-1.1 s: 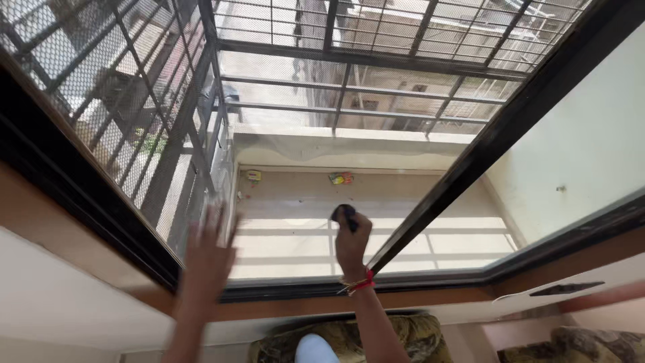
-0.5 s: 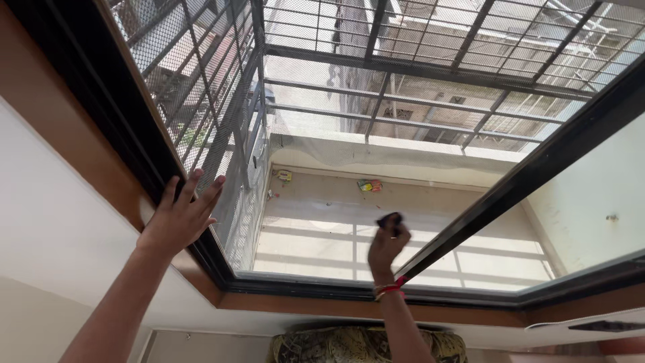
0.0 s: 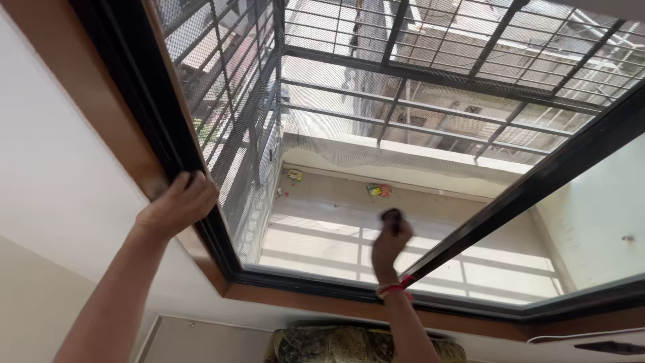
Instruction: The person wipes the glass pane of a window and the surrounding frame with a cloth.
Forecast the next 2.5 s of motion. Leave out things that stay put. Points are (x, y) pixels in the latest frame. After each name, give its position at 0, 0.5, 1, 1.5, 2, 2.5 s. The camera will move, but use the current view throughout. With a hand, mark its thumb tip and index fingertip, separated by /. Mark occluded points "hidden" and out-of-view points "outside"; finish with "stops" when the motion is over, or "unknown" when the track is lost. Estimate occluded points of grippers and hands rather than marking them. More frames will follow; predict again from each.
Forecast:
dark blue cloth: (392, 219) (384, 215) (371, 215) (351, 210) (343, 209) (306, 208)
left hand: (203, 189)/(202, 185) (193, 178)/(195, 170) (192, 180)/(196, 168) (190, 181)/(192, 167) stops
right hand: (383, 219)/(391, 214) (369, 214)/(377, 211) (346, 230)/(351, 213) (342, 226)/(332, 214) (337, 225)/(321, 214) (303, 225)/(286, 213)

